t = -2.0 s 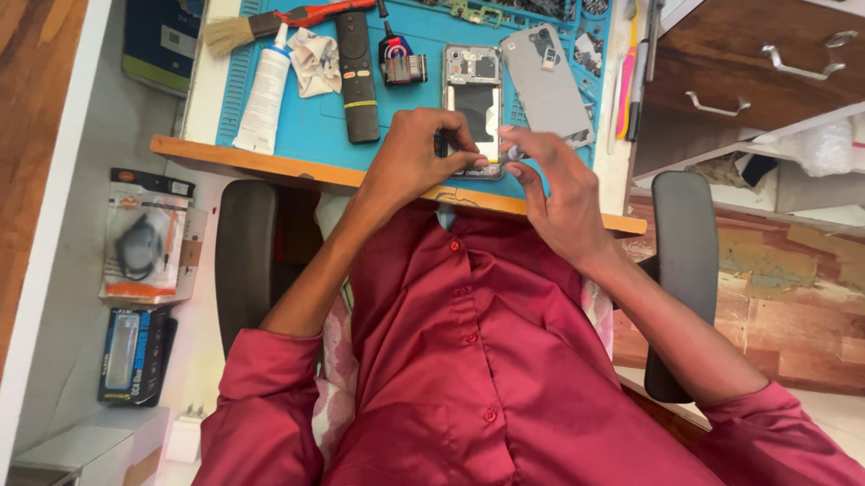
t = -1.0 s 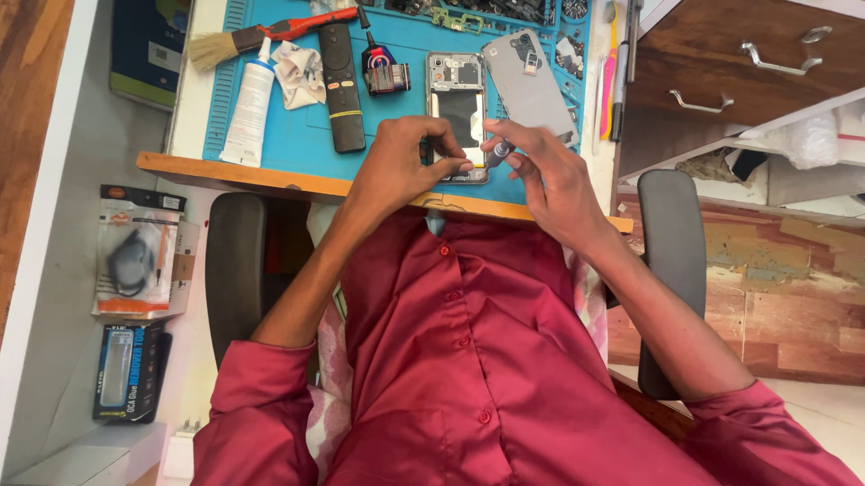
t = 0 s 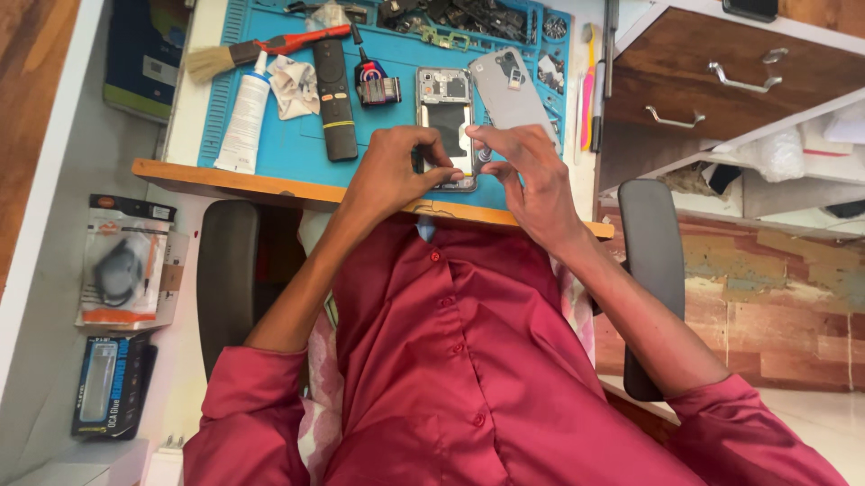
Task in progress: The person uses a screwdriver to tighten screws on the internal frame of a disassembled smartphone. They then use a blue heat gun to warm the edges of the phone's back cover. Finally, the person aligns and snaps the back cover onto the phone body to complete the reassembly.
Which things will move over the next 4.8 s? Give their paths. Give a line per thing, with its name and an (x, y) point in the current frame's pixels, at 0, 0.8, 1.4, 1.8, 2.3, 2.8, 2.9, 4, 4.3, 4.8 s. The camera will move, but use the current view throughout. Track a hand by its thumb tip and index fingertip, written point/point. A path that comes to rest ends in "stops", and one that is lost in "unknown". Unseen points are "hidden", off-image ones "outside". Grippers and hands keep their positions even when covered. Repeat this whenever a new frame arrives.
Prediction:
silver precision screwdriver: (484, 153) (512, 140) (507, 146) (510, 146) (538, 126) (572, 7) outside (504, 30) (501, 31) (496, 34)
left hand: (459, 175)/(444, 163) (471, 182)/(459, 167) (472, 183)/(460, 169) (473, 180)/(465, 165) (429, 115)/(430, 112) (440, 152)/(432, 123) (444, 155)/(436, 118) (451, 162)/(446, 127) stops
right hand: (498, 164)/(473, 128) (498, 153)/(539, 89) (492, 161)/(530, 100) (495, 161)/(531, 103) (526, 137)/(581, 86) (571, 18)/outside (560, 7)/outside (490, 41)/outside (491, 43)/outside (501, 51)/outside

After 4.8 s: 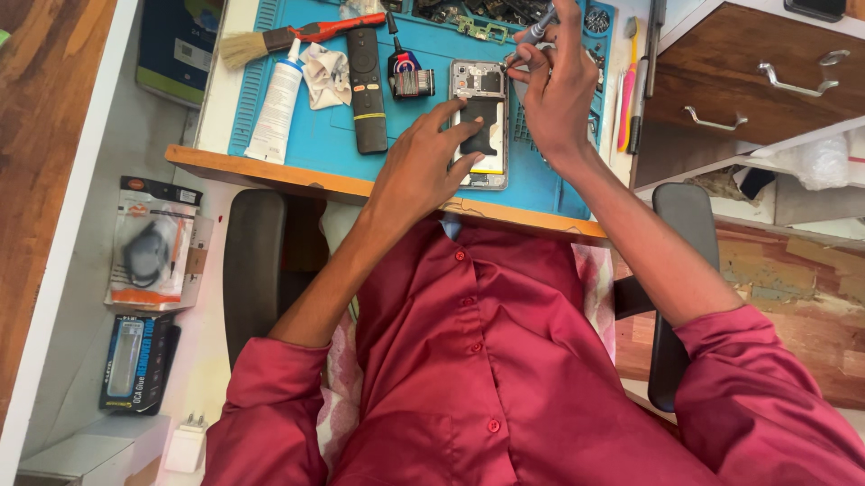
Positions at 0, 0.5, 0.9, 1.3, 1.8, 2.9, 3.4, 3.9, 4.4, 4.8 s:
silver precision screwdriver: (538, 28) (541, 30) (540, 30) (529, 32) (513, 25) (500, 28) (504, 34) outside (646, 75) (636, 95)
left hand: (479, 160)/(476, 124) (480, 160)/(478, 124) (479, 159)/(477, 123) (478, 160)/(476, 124) (480, 160)/(478, 123) (476, 159)/(474, 122) (475, 159)/(473, 125) (481, 160)/(480, 120) (483, 160)/(481, 123) (453, 121)/(457, 92)
right hand: (541, 46)/outside (531, 41)/outside (521, 41)/outside (516, 44)/outside (508, 40)/outside (507, 34)/outside (505, 30)/outside (539, 28)/outside (621, 70)/(626, 50) (620, 68)/(626, 47)

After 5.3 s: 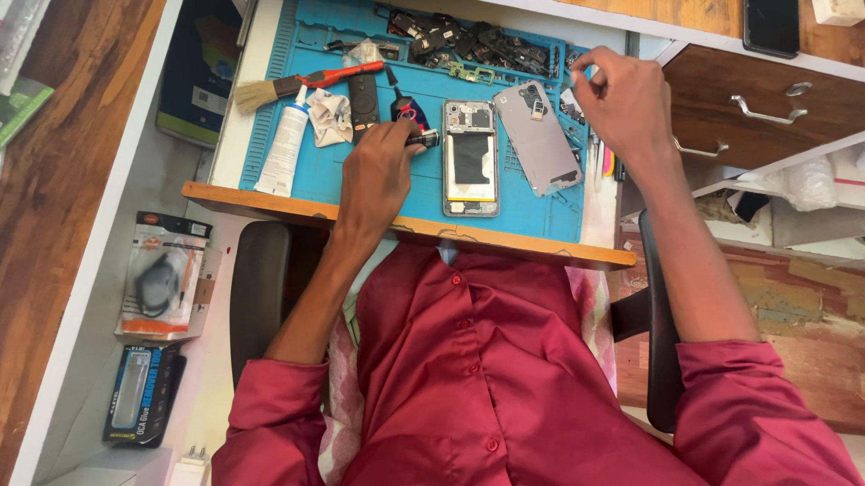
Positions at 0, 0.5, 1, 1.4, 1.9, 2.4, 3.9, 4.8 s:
grey phone back cover: (538, 138) (541, 141) (545, 141) (565, 116) (393, 145) (340, 163) (422, 198) (415, 180)
small SIM card tray: (538, 109) (538, 109) (521, 133) stops
left hand: (418, 147)/(413, 133) (421, 144)/(415, 122) (429, 150)/(425, 125) (432, 148)/(432, 127) (445, 149)/(439, 107) (399, 127)/(465, 130) (423, 181)/(469, 143) (427, 172)/(453, 114)
right hand: (579, 79)/(581, 72) (524, 135)/(551, 87) (544, 143)/(561, 90) (569, 112)/(575, 74) (480, 87)/(489, 67) outside (511, 202)/(508, 210) (510, 205)/(502, 200)

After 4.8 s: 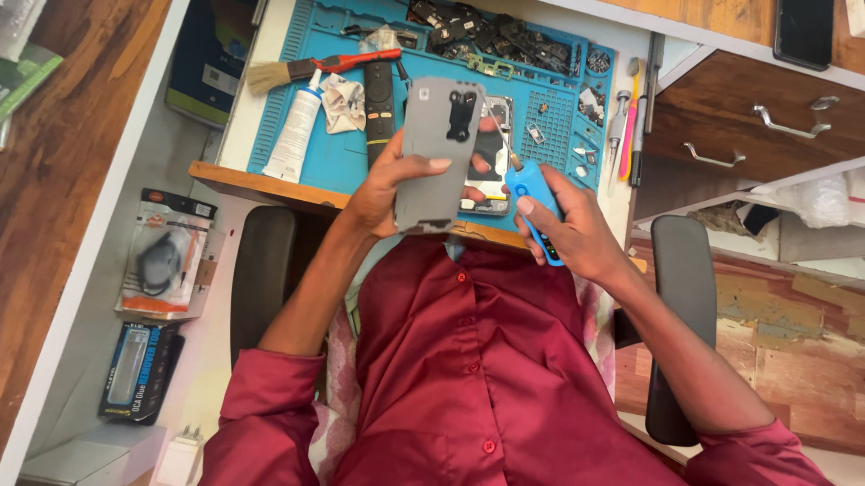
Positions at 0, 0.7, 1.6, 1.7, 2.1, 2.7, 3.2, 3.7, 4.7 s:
grey phone back cover: (439, 155) (457, 183) (438, 166) (419, 154) (407, 133) (403, 120) (408, 122) (391, 112) (398, 115)
blue electric tool with metal tip: (537, 209) (526, 209) (536, 206) (532, 213) (474, 266) (486, 250) (482, 254) (506, 241) (504, 239)
left hand: (440, 159)/(470, 101) (466, 145)/(493, 107) (420, 118)/(468, 92) (379, 102)/(450, 86) (360, 124)/(427, 74) (351, 119)/(420, 70) (375, 122)/(432, 98) (347, 116)/(407, 85) (354, 114)/(414, 85)
right hand: (522, 198)/(512, 193) (511, 203)/(507, 187) (519, 194)/(512, 191) (517, 202)/(505, 195) (460, 260)/(448, 243) (466, 245)/(466, 230) (462, 250)/(463, 235) (487, 226)/(485, 225) (488, 223)/(485, 221)

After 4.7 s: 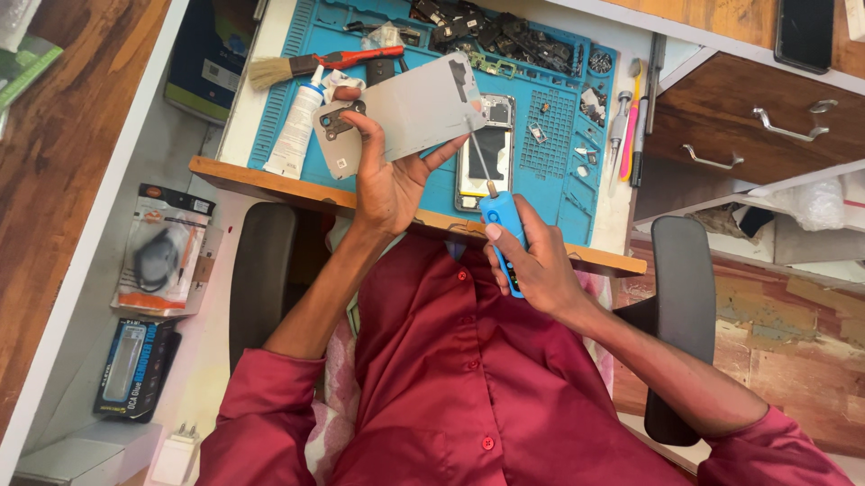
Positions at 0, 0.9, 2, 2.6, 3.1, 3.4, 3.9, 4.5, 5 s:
grey phone back cover: (400, 116) (406, 130) (396, 135) (396, 138) (401, 140) (397, 137) (392, 134) (397, 137) (399, 139)
blue electric tool with metal tip: (506, 240) (522, 233) (512, 241) stops
left hand: (356, 115)/(416, 86) (393, 119)/(408, 70) (452, 143)/(431, 63) (454, 149)/(434, 68) (454, 151)/(427, 75) (454, 149)/(431, 69) (442, 147)/(416, 78) (450, 148)/(414, 79) (451, 150)/(389, 95)
right hand: (489, 224)/(486, 222) (509, 217)/(494, 209) (500, 223)/(489, 221) (503, 220)/(491, 216) (506, 217)/(495, 214) (502, 221)/(490, 217) (497, 224)/(489, 223) (500, 220)/(491, 216) (504, 218)/(493, 215)

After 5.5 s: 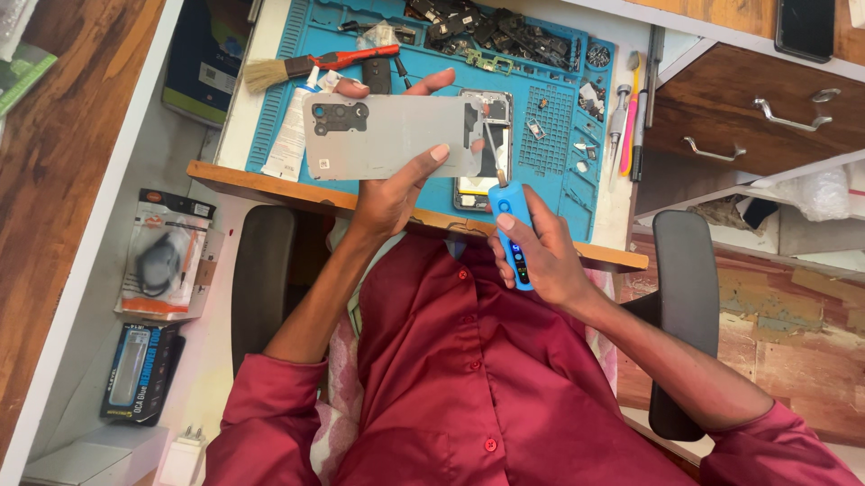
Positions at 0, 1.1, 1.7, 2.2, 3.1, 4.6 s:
grey phone back cover: (393, 138) (387, 136) (382, 132) (398, 134) (412, 159) (430, 176)
blue electric tool with metal tip: (514, 232) (512, 234) (509, 238) (520, 227) (527, 215) (535, 209)
left hand: (446, 151)/(432, 76) (443, 146)/(430, 72) (438, 142)/(423, 67) (427, 141)/(432, 80) (424, 143)/(465, 120) (449, 169)/(475, 102)
right hand: (502, 216)/(490, 210) (499, 218)/(491, 214) (495, 221)/(487, 221) (503, 221)/(501, 210) (511, 227)/(519, 210) (516, 209)/(519, 189)

